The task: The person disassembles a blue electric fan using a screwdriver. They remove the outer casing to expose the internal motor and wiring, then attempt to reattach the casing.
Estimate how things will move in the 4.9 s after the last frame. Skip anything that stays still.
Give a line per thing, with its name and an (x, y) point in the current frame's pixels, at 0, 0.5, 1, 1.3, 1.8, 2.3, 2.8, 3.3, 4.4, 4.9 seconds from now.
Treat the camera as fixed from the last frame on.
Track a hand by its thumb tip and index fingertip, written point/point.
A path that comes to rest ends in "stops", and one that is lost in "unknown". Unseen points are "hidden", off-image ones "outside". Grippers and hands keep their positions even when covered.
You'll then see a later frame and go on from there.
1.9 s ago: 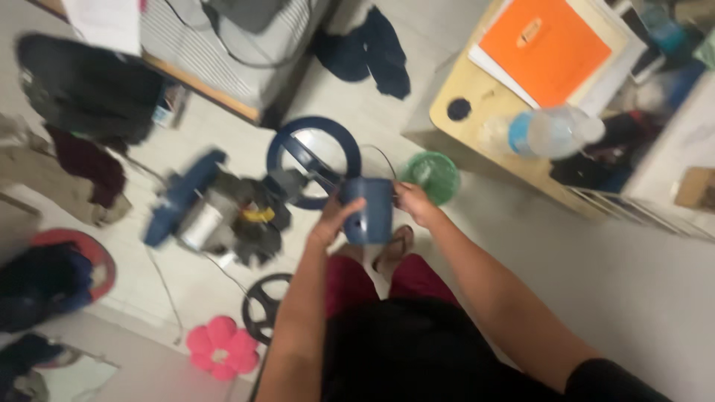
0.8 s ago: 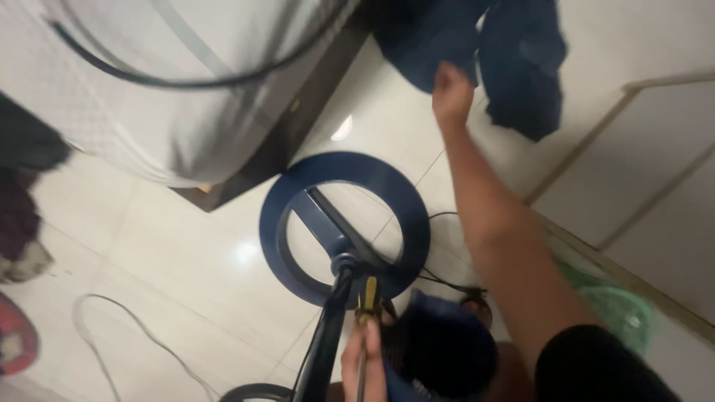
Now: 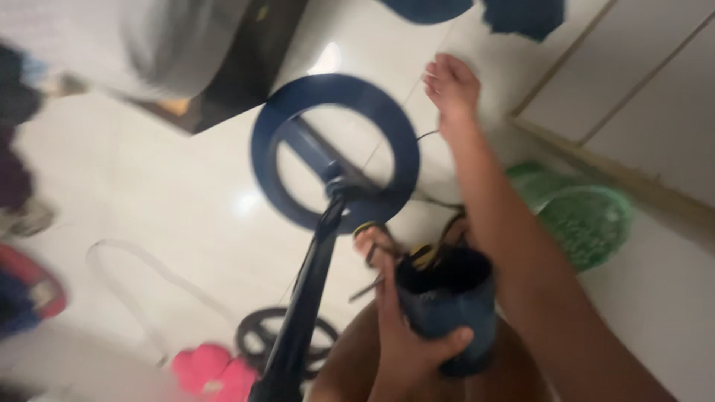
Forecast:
blue plastic motor casing: (449, 307) outside outside outside outside outside outside outside outside outside
yellow and black screwdriver: (400, 271) (302, 346) outside outside outside outside outside outside outside outside
blue pedestal fan with motor: (313, 274) (313, 274) (313, 274) (313, 274) (313, 274) (313, 274) (313, 274) (313, 274) (155, 227) (174, 218)
left hand: (467, 334)/(381, 256) outside/(325, 325) outside outside outside outside outside outside outside outside
right hand: (437, 60)/(434, 60) (294, 388)/(286, 367) outside outside outside outside outside outside outside outside

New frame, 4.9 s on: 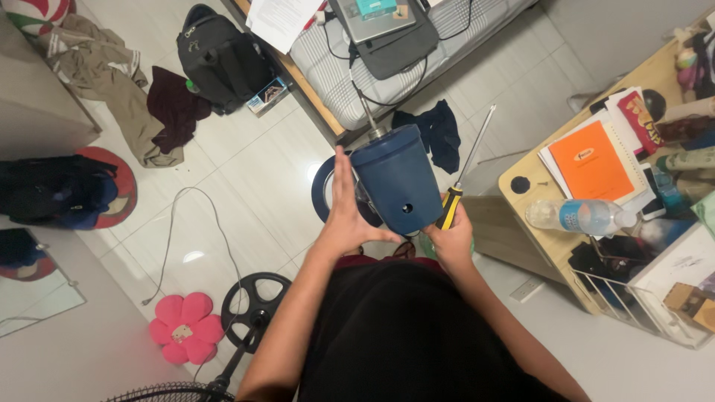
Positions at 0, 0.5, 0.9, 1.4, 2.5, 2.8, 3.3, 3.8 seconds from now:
blue plastic motor casing: (398, 183) (402, 179) (409, 185) (402, 180) (430, 172) (413, 171) (391, 172) (413, 179)
yellow and black screwdriver: (459, 184) (465, 180) (469, 180) (465, 180) (478, 170) (471, 172) (460, 181) (453, 241)
blue pedestal fan with motor: (383, 147) (384, 145) (394, 150) (393, 146) (388, 140) (384, 137) (392, 141) (436, 145)
left hand: (398, 246)/(341, 154) (400, 234)/(371, 159) (399, 237)/(362, 150) (371, 179)/(358, 149) (413, 186)/(369, 146) (412, 184)/(385, 152) (401, 182)/(381, 159) (409, 190)/(371, 154)
right hand: (421, 220)/(434, 197) (424, 212)/(439, 193) (434, 214)/(445, 191) (428, 213)/(440, 194) (449, 198)/(452, 186) (444, 196)/(445, 185) (446, 203)/(436, 193) (440, 246)/(431, 239)

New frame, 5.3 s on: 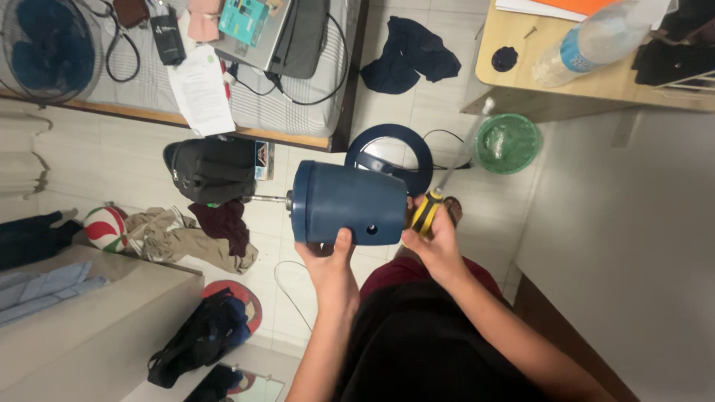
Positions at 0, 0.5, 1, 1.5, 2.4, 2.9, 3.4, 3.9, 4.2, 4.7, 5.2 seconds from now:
blue plastic motor casing: (354, 204) (355, 209) (385, 131) outside outside (226, 7) (199, 20) (181, 6) (457, 171) (436, 171) (427, 168)
yellow and black screwdriver: (440, 188) (455, 192) (449, 179) (490, 203) (466, 124) (434, 61) (467, 108) (512, 174) (540, 179) (488, 179) (488, 171)
blue pedestal fan with motor: (302, 202) (348, 163) stops
left hand: (347, 229)/(309, 215) (310, 258)/(362, 214) (376, 167)/(398, 152) (397, 145)/(414, 129) (243, 130)/(241, 125) (254, 49)/(239, 24) (225, 70)/(227, 64) (227, 128)/(232, 122) (408, 223)/(413, 211) (407, 204)/(406, 199) (401, 231)/(375, 193)
right hand: (412, 226)/(417, 206) (439, 213)/(431, 209) (443, 176)/(441, 169) (481, 207)/(475, 198) (458, 135)/(454, 142) (420, 83)/(439, 91) (456, 94)/(461, 100) (516, 176)/(521, 178) (518, 183)/(505, 169) (513, 167)/(460, 158) (472, 165)/(455, 157)

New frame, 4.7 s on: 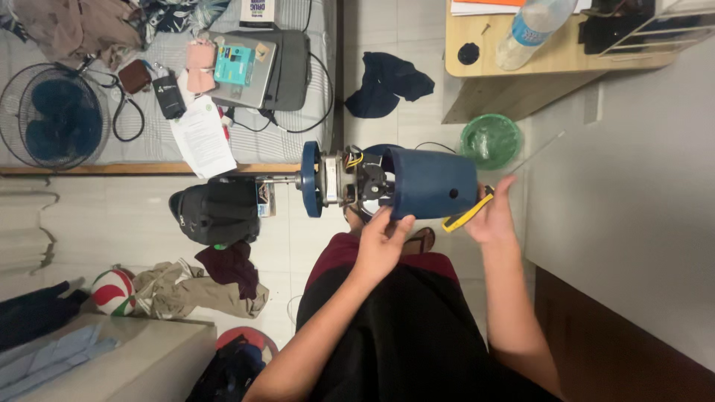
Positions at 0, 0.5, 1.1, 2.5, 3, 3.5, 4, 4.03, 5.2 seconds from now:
blue plastic motor casing: (432, 184) (427, 185) (396, 183) (364, 174) (360, 172) (363, 172) stops
yellow and black screwdriver: (492, 192) (489, 184) (466, 172) (438, 160) (437, 157) (438, 163) (445, 166) (443, 166) (438, 168)
blue pedestal fan with motor: (338, 180) (338, 180) (329, 185) (316, 180) (312, 177) (315, 176) (318, 168) (317, 167) (319, 173)
left hand: (411, 221)/(411, 217) (407, 245)/(379, 213) (294, 178)/(305, 152) (297, 178)/(307, 150) (297, 178)/(306, 152) (293, 177)/(305, 149) (284, 182)/(294, 157) (289, 179)/(297, 155) (305, 177)/(307, 157)
right hand: (513, 177)/(462, 176) (472, 180)/(456, 175) (442, 172)/(430, 177) (411, 171)/(410, 178) (402, 171)/(416, 185) (410, 170)/(410, 180) (417, 171)/(410, 175) (416, 170)/(410, 174) (408, 176)/(412, 184)

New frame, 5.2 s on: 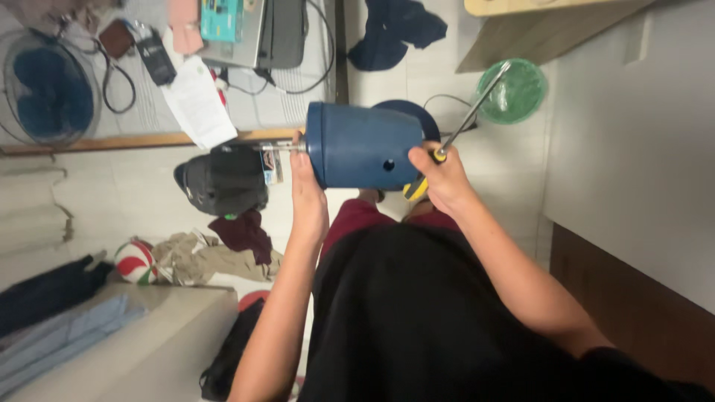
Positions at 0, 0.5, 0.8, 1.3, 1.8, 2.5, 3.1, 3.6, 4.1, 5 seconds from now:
blue plastic motor casing: (370, 146) (363, 141) (363, 141) (367, 141) (362, 144) (360, 152) (348, 172) (321, 169) (321, 169) (382, 125)
yellow and black screwdriver: (448, 144) (436, 120) (437, 118) (442, 119) (437, 121) (474, 100) outside outside outside outside
blue pedestal fan with motor: (315, 145) (308, 143) (308, 142) (310, 142) (305, 144) (308, 162) (366, 145) (356, 148) (356, 148) (324, 142)
left hand: (301, 154)/(303, 130) (300, 152)/(305, 132) (306, 150)/(305, 131) (311, 152)/(306, 134) (315, 155)/(308, 141) (315, 163)/(300, 142) (272, 223)/(279, 200) (278, 252)/(296, 250) (297, 262)/(300, 267) (319, 55)/(341, 49)
right hand: (415, 152)/(419, 161) (408, 134)/(419, 144) (415, 136)/(412, 144) (420, 125)/(408, 135) (415, 132)/(409, 140) (449, 119)/(450, 144) (568, 18)/(567, 18) (571, 7)/outside outside (502, 121)/(515, 74)

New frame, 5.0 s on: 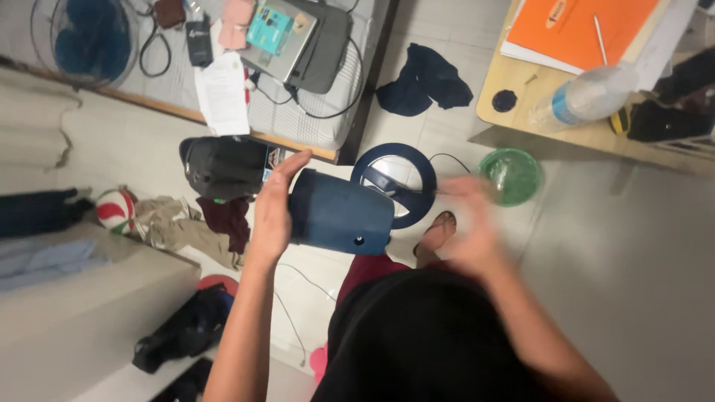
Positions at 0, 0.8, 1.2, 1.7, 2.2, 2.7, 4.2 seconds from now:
blue plastic motor casing: (342, 214) (343, 229) (345, 225) (356, 233) (361, 232) stops
blue pedestal fan with motor: (297, 205) (295, 222) stops
left hand: (279, 173)/(307, 159) (283, 195)/(306, 174) (285, 191)/(303, 174) (280, 194)/(303, 185) (280, 197)/(303, 186) stops
right hand: (451, 226)/(466, 190) (354, 277)/(366, 226) (364, 268)/(365, 216) (366, 281)/(384, 223) (366, 284)/(385, 227) (367, 283)/(385, 228) (373, 282)/(391, 227)

